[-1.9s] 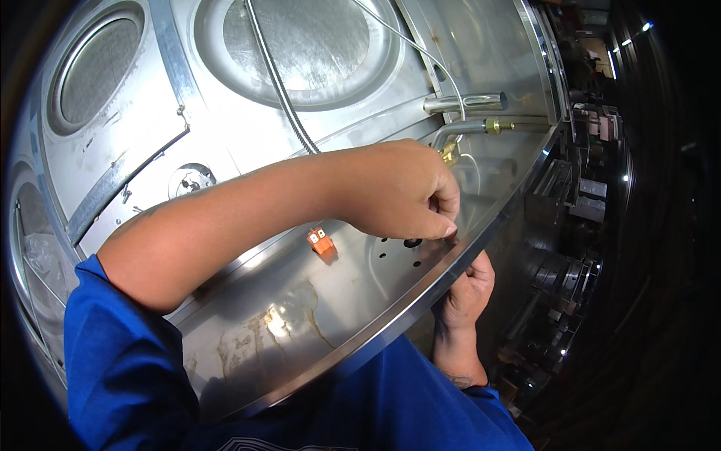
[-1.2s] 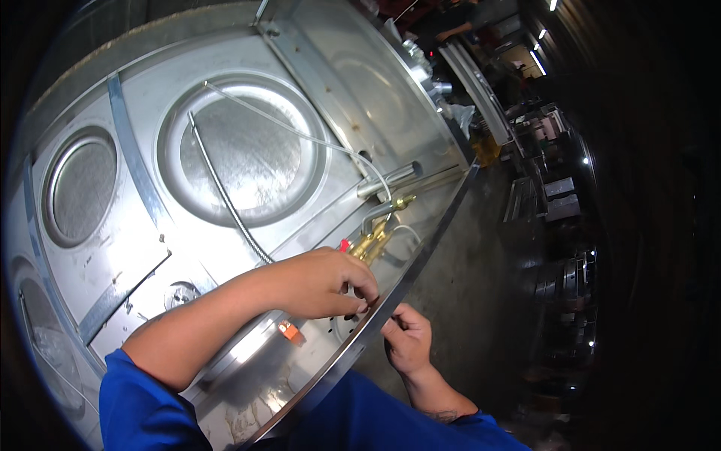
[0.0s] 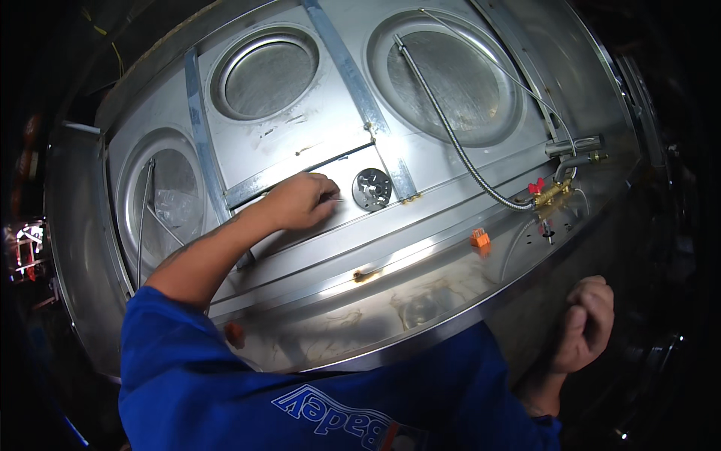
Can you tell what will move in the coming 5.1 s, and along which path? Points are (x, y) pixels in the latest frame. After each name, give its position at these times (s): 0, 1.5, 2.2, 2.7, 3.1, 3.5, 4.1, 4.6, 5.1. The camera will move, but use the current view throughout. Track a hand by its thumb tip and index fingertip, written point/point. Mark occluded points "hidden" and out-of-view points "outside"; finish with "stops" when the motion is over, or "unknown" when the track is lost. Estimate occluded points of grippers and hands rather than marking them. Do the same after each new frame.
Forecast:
small silver bolt: hidden (520, 248) (503, 235) (515, 252) (525, 264) (527, 264) (526, 267) (523, 258) (522, 248)
small silver nut: hidden hidden (372, 173) (467, 215) (525, 245) (527, 245) (526, 244) stops
left hand: (334, 205)/(338, 196) (259, 205)/(265, 197) (380, 181)/(385, 173) (477, 231)/(481, 225) (516, 245)/(514, 244) (520, 244)/(520, 245) (522, 243)/(524, 241) (507, 247)/(517, 238) (520, 235)/(527, 228)
right hand: (574, 313)/(582, 293) (525, 258)/(520, 252) (507, 237)/(505, 229) (521, 266)/(514, 244) (507, 267)/(488, 260) (512, 278)/(508, 263) (510, 274)/(514, 267) (530, 265)/(517, 257) (532, 266)/(526, 252)

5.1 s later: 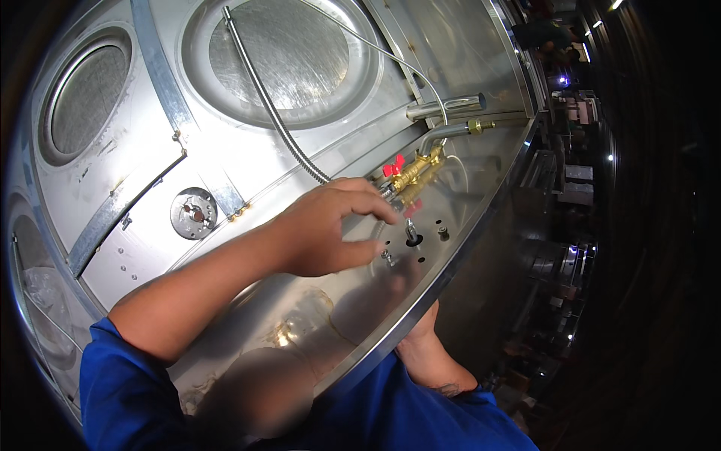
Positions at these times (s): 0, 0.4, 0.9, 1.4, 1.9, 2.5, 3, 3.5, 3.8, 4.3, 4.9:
left hand: (382, 247)/(391, 234) (377, 256)/(389, 249) (372, 257)/(389, 250) (367, 251)/(381, 246) (378, 251)/(381, 245) (380, 258)/(384, 248) (378, 259)/(386, 250) (407, 229)/(404, 224) (400, 224)/(408, 219) (402, 229)/(405, 223) (397, 229)/(407, 221)
right hand: (405, 273)/(394, 256) (389, 270)/(380, 254) (400, 263)/(384, 257) (391, 262)/(384, 265) (390, 264)/(382, 264) (391, 265)/(375, 252) (378, 264)/(374, 253) (424, 239)/(413, 232) (430, 230)/(390, 216) (426, 232)/(387, 221) (435, 226)/(389, 211)

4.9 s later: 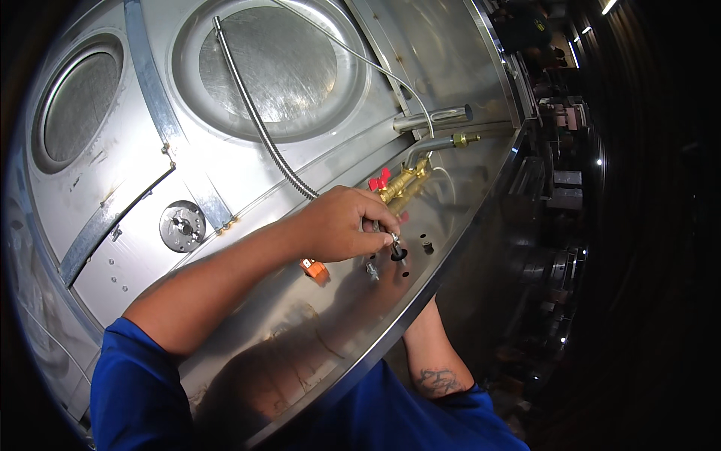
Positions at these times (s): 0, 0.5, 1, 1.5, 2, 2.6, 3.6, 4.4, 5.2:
left hand: (383, 242)/(393, 233) (376, 241)/(384, 231) (368, 238)/(378, 231) (376, 240)/(383, 232) (384, 240)/(393, 233) (413, 250)/(420, 236) (393, 242)/(402, 230) (385, 230)/(391, 218) (419, 254)/(424, 245)
right hand: (420, 237)/(375, 223) (405, 239)/(367, 226) (395, 235)/(371, 224) (393, 238)/(373, 229) (414, 235)/(379, 225) (426, 263)/(424, 252) (405, 250)/(399, 255) (405, 247)/(409, 247) (435, 263)/(431, 264)

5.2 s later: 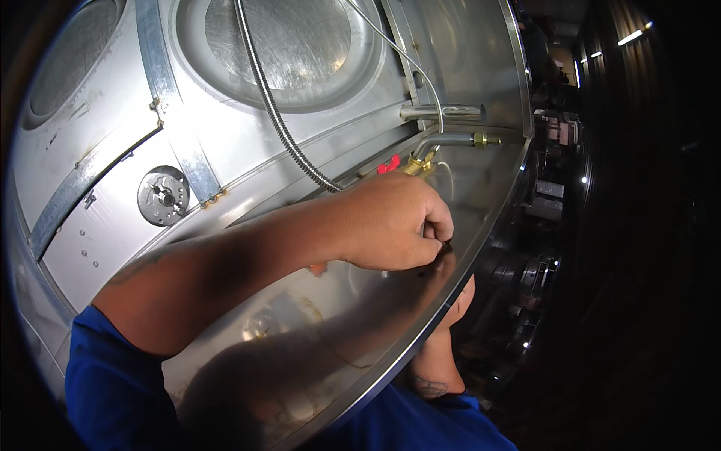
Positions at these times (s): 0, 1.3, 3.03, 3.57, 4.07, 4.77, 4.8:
left hand: (429, 250)/(433, 240) (431, 246)/(428, 238) (402, 241)/(395, 237) (239, 134)/(244, 131) (65, 255)/(66, 230) (254, 412)/(244, 408) (263, 411)/(254, 408)
right hand: (439, 260)/(434, 260) (430, 259)/(437, 252) (380, 259)/(383, 235) (396, 280)/(385, 266) (373, 338)/(352, 329) (187, 138)/(171, 125) (172, 137)/(156, 124)

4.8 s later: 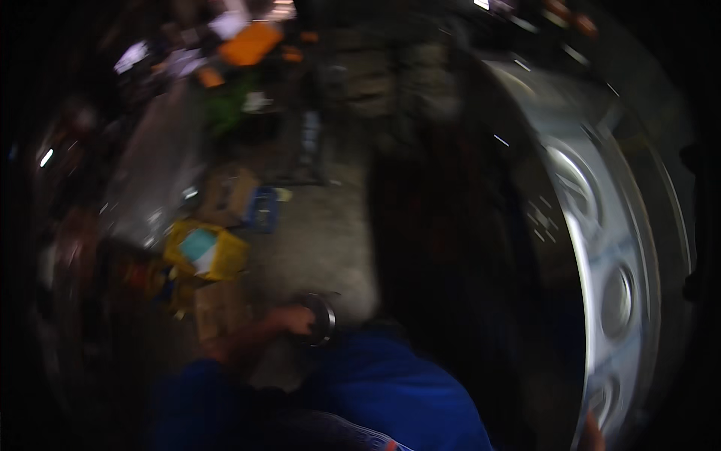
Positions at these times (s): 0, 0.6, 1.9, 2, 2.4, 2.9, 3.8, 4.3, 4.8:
round chrome mounting plate with holes: hidden hidden (425, 364) (419, 365) (435, 309) (508, 227) hidden hidden (515, 192)
left hand: (316, 330)/(318, 320) (398, 281)/(411, 268) (429, 400)/(432, 388) (434, 392)/(436, 386) (452, 294)/(462, 300) (517, 188)/(532, 187) (524, 180)/(551, 168) (546, 172)/(559, 168) (549, 169)/(581, 189)
right hand: (568, 366)/(572, 356) (585, 361)/(594, 341) (437, 426)/(465, 418) (437, 427)/(466, 422) (442, 341)/(451, 337) (516, 227)/(529, 232) (603, 316)/(602, 317) (583, 307)/(582, 306) (670, 281)/(684, 270)

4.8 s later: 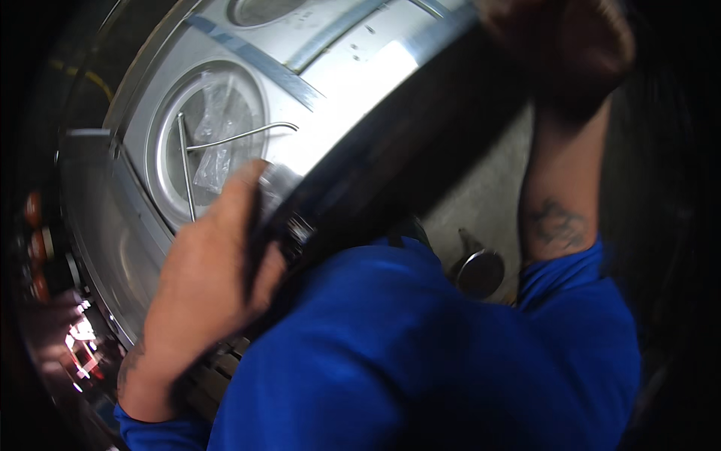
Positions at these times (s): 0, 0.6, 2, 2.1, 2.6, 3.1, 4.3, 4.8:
round chrome mounting plate with holes: (295, 231) (269, 165) (279, 154) (280, 155) (284, 163) (283, 169) (277, 178) (277, 186)
small silver bolt: hidden (303, 149) (308, 130) (307, 127) (303, 128) (313, 150) (334, 152) (306, 170)
left hand: (261, 247)/(256, 164) (249, 178)/(243, 98) (262, 153)/(258, 100) (265, 151)/(257, 93) (253, 151)/(296, 125) (257, 188)/(295, 131) (261, 193)/(286, 141) (255, 191)/(286, 147)

